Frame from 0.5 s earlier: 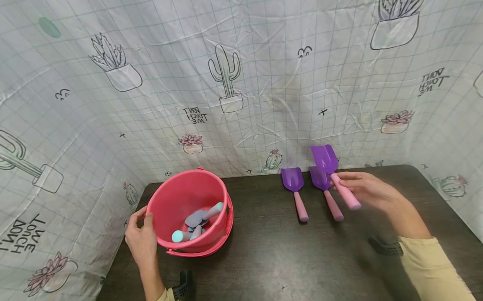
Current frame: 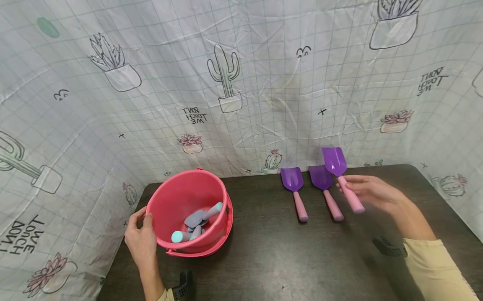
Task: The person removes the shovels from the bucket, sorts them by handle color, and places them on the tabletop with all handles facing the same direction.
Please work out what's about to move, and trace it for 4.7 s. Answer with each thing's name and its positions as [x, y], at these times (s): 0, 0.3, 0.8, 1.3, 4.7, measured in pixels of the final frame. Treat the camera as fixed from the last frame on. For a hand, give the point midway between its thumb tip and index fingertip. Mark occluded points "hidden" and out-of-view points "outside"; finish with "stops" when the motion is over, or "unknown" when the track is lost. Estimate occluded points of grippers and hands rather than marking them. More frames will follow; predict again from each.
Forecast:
purple shovel with pink handle: [341, 179] [346, 181] [350, 185] [353, 187] [356, 191]
right hand: [351, 182] [354, 183] [354, 187] [361, 189] [368, 185]

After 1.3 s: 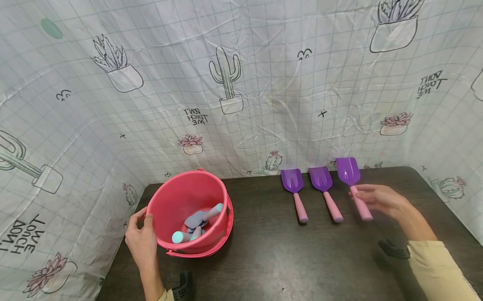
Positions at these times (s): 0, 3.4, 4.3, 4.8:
right hand: [361, 190] [368, 187] [348, 172] [336, 170]

